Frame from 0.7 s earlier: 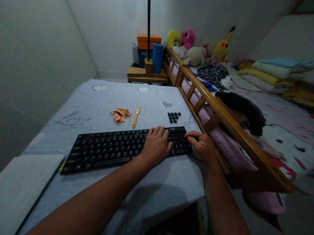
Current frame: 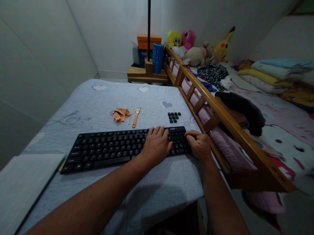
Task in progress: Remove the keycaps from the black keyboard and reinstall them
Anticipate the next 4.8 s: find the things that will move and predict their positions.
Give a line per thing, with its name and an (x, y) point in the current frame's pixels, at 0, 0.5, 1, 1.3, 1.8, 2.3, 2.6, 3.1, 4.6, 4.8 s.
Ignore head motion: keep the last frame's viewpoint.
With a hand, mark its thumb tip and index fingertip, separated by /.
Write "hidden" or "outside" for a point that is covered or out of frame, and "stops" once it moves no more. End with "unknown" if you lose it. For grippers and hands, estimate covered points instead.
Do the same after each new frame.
wire keycap puller with black handle: (194, 136) (195, 136) (193, 136) (192, 134) (192, 132) (196, 129) (195, 128) (195, 131) (188, 135) (184, 135)
left hand: (171, 142)/(169, 131) (172, 142)/(169, 131) (171, 142)/(169, 131) (171, 142)/(169, 131) (171, 142)/(169, 131) (171, 142)/(169, 131) (171, 142)/(169, 131) (171, 142)/(169, 131) (172, 138)/(172, 136) (173, 138)/(173, 136)
right hand: (189, 136)/(184, 137) (190, 135)/(185, 137) (186, 140)/(185, 139) (186, 139)/(185, 140) (185, 136)/(185, 137) (188, 130)/(188, 132) (187, 129)/(186, 130) (188, 128)/(186, 133) (182, 132)/(178, 137) (179, 135)/(173, 131)

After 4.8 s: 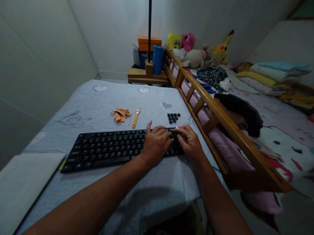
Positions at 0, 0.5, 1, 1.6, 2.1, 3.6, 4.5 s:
wire keycap puller with black handle: (184, 135) (183, 131) (183, 118) (183, 119) (184, 119) (182, 121) (183, 122)
black keycap: (176, 131) (176, 131) (179, 121) (178, 121) (178, 120) (177, 121) hidden
right hand: (178, 135)/(172, 132) (178, 133)/(175, 131) (180, 123)/(178, 120) (180, 123)/(178, 120) (181, 122)/(179, 119) (180, 123)/(175, 122) (178, 123)/(174, 122)

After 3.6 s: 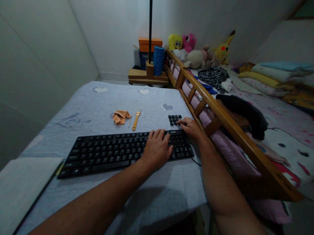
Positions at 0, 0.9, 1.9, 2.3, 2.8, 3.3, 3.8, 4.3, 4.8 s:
wire keycap puller with black handle: (184, 123) (184, 124) (200, 133) (198, 146) (196, 149) (197, 147) (198, 145) stops
right hand: (181, 125)/(176, 124) (180, 125)/(175, 124) (192, 131)/(191, 136) (190, 142)/(191, 146) (189, 144)/(190, 150) (188, 143)/(190, 148) (190, 142)/(192, 148) (192, 139)/(193, 146) (189, 141)/(192, 147)

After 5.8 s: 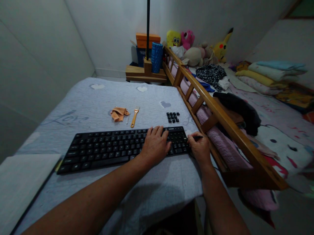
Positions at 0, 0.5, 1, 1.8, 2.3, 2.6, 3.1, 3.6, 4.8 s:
wire keycap puller with black handle: (198, 138) (196, 140) (195, 140) (187, 142) (186, 140) (185, 141) (189, 141) (194, 141) (186, 117)
black keycap: hidden hidden hidden hidden hidden hidden hidden (183, 141) (182, 118)
left hand: (170, 142)/(168, 133) (170, 142)/(168, 133) (172, 144)/(169, 131) (174, 144)/(173, 137) (173, 145)/(173, 138) (173, 145)/(172, 138) (171, 144)/(174, 136) (171, 141)/(173, 139) (169, 141)/(172, 133)
right hand: (189, 135)/(190, 140) (188, 137)/(188, 141) (184, 136)/(186, 141) (177, 140)/(177, 144) (176, 138)/(175, 141) (176, 139)/(175, 143) (179, 141)/(178, 142) (187, 141)/(184, 144) (182, 121)/(183, 121)

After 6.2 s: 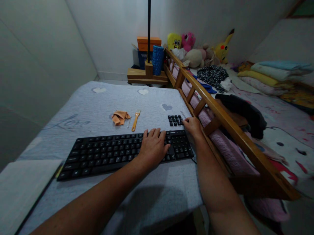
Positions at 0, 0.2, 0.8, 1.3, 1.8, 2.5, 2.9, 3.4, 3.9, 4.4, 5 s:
wire keycap puller with black handle: (185, 119) (185, 119) (191, 130) (189, 133) (203, 138) (192, 150) (190, 150) (188, 147) (186, 150) (185, 147) (185, 140)
right hand: (183, 121)/(183, 123) (183, 121)/(183, 122) (188, 132)/(186, 136) (185, 135)/(183, 135) (206, 134)/(197, 139) (183, 151)/(183, 152) (183, 150)/(182, 154) (181, 148)/(181, 151) (179, 153)/(179, 152) (178, 151)/(176, 150) (177, 147)/(177, 149)

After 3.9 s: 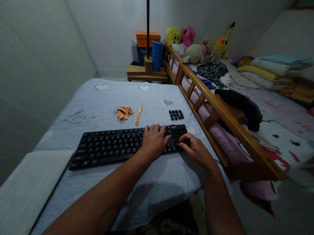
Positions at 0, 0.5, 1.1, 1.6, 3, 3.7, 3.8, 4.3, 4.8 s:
wire keycap puller with black handle: (187, 140) (185, 138) (185, 132) (185, 139) (186, 130) (184, 132) (184, 132) (187, 132) (183, 129)
left hand: (169, 136)/(166, 129) (169, 136)/(166, 129) (169, 137)/(166, 129) (169, 136)/(166, 128) (170, 135)/(168, 127) (172, 139)/(172, 137) (172, 139)/(172, 137) (172, 136)/(171, 133) (172, 134)/(172, 132)
right hand: (180, 143)/(180, 143) (179, 141)/(178, 141) (178, 138)/(179, 140) (178, 143)/(177, 142) (180, 133)/(179, 134) (177, 134)/(175, 134) (177, 134)/(175, 135) (182, 130)/(177, 134) (174, 131)/(174, 132)

